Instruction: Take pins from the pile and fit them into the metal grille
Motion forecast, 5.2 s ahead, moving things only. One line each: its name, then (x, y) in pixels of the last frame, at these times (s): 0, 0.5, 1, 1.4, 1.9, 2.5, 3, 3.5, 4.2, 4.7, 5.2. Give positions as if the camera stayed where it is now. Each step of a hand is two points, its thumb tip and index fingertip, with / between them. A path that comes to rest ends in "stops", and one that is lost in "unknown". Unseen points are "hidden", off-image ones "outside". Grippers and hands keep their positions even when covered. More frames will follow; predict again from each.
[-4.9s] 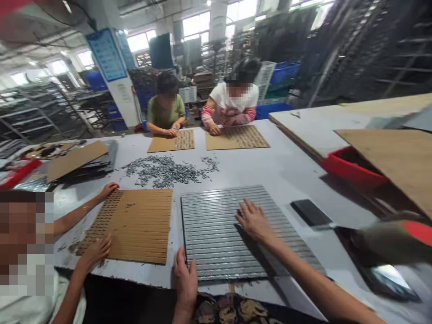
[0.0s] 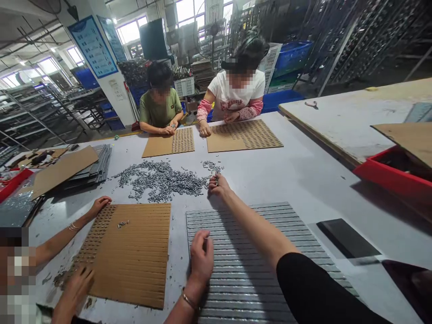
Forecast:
handful of small metal pins: (213, 183) (199, 204) (191, 220) (188, 227) (180, 225) stops
left hand: (214, 240)/(213, 235) (194, 198)/(201, 199) (186, 214)/(188, 209) (183, 220)/(184, 216) (177, 218)/(179, 215) (179, 217)/(180, 218) (188, 220)/(187, 219) (175, 217)/(179, 219) (185, 218)/(187, 218) (175, 217)/(179, 218) (175, 217)/(179, 218)
right hand: (213, 175)/(216, 177) (199, 193)/(194, 195) (199, 216)/(201, 218) (199, 228)/(199, 231) (203, 221)/(201, 221) (197, 215)/(196, 214) (191, 218)/(192, 219) (196, 217)/(196, 220) (192, 226)/(188, 228) (198, 219)/(198, 221) (199, 223)/(196, 221)

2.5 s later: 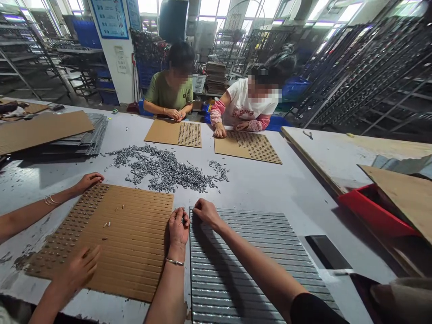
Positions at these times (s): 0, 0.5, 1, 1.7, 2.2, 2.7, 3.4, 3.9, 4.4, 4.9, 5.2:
handful of small metal pins: (182, 219) (185, 218) (181, 218) (180, 218) (180, 219) (181, 219) (181, 219) (182, 218) (192, 229) (204, 241) (194, 245)
left hand: (182, 208)/(183, 210) (194, 213)/(191, 212) (177, 208)/(182, 211) (189, 211)/(189, 211) (177, 208)/(181, 209) stops
right hand: (197, 209)/(196, 209) (196, 212)/(194, 213) (196, 212)/(195, 214) (195, 219)/(190, 221) (200, 214)/(198, 216) (198, 218)/(195, 216) (198, 218)/(195, 218) (196, 216)/(195, 218) (201, 214)/(200, 213) (216, 231)/(210, 230) (208, 234)/(203, 233)

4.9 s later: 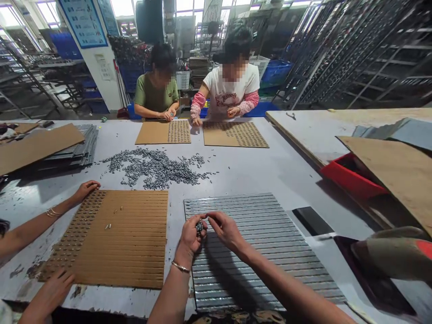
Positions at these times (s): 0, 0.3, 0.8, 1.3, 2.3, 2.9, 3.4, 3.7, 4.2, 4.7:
handful of small metal pins: (199, 229) (190, 234) (189, 232) (178, 227) (186, 230) (178, 226) (176, 228) (176, 227) (180, 230) (179, 230)
left hand: (201, 216)/(204, 218) (193, 224)/(195, 215) (192, 224)/(193, 224) (179, 218)/(181, 215) (183, 217)/(189, 216) (165, 219)/(166, 218) (162, 215)/(167, 213) (178, 218)/(176, 215) (183, 218)/(183, 220) (182, 218)/(182, 221)
right hand: (209, 219)/(205, 218) (202, 223)/(198, 223) (196, 221)/(197, 226) (199, 212)/(197, 214) (189, 224)/(184, 225) (197, 217)/(194, 219) (197, 215)/(194, 217) (191, 214)/(191, 218) (193, 212)/(194, 212) (197, 218)/(198, 220)

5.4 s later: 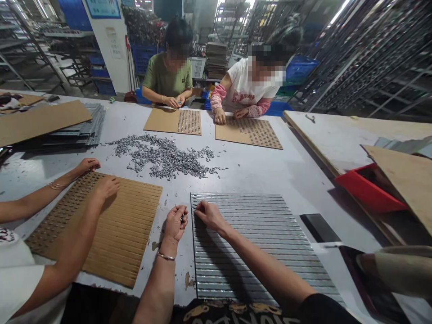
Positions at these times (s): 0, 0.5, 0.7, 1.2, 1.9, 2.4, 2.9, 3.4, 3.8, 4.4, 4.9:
left hand: (186, 207)/(185, 209) (185, 206)/(184, 208) (185, 207)/(184, 209) (181, 204)/(190, 208) (186, 206)/(191, 211) (190, 209)/(190, 212) (181, 206)/(180, 206) (186, 207)/(190, 208) (190, 209)/(191, 207) (194, 212)/(191, 214) (180, 207)/(179, 205)
right hand: (197, 211)/(197, 211) (198, 204)/(200, 208) (197, 206)/(199, 208) (190, 211)/(184, 209) (192, 211)/(190, 214) (198, 209)/(196, 211) (199, 216)/(198, 220) (199, 209)/(200, 209) (192, 211)/(191, 212) (196, 213)/(197, 217) (201, 219)/(201, 224)

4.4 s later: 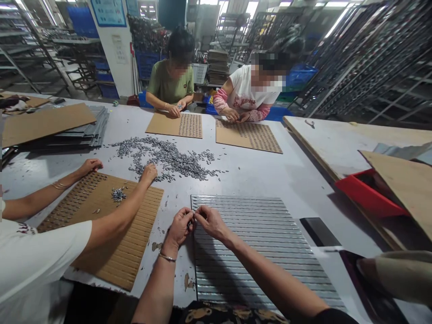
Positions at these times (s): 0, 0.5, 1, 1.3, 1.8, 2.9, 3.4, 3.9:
handful of small metal pins: (188, 222) (180, 217) (184, 220) (186, 222) (188, 226) (181, 219) (186, 226) (181, 217)
left hand: (195, 213)/(192, 216) (181, 208)/(180, 206) (188, 210)/(187, 209) (191, 212)/(191, 208) (196, 213)/(193, 214) (186, 210)/(185, 207) (193, 212)/(190, 216) (184, 208)/(186, 207)
right hand: (196, 214)/(197, 218) (202, 221)/(202, 226) (199, 220)/(202, 224) (196, 213)/(194, 215) (196, 216)/(194, 219) (201, 225)/(200, 229) (199, 217)/(200, 220) (202, 225)/(203, 230)

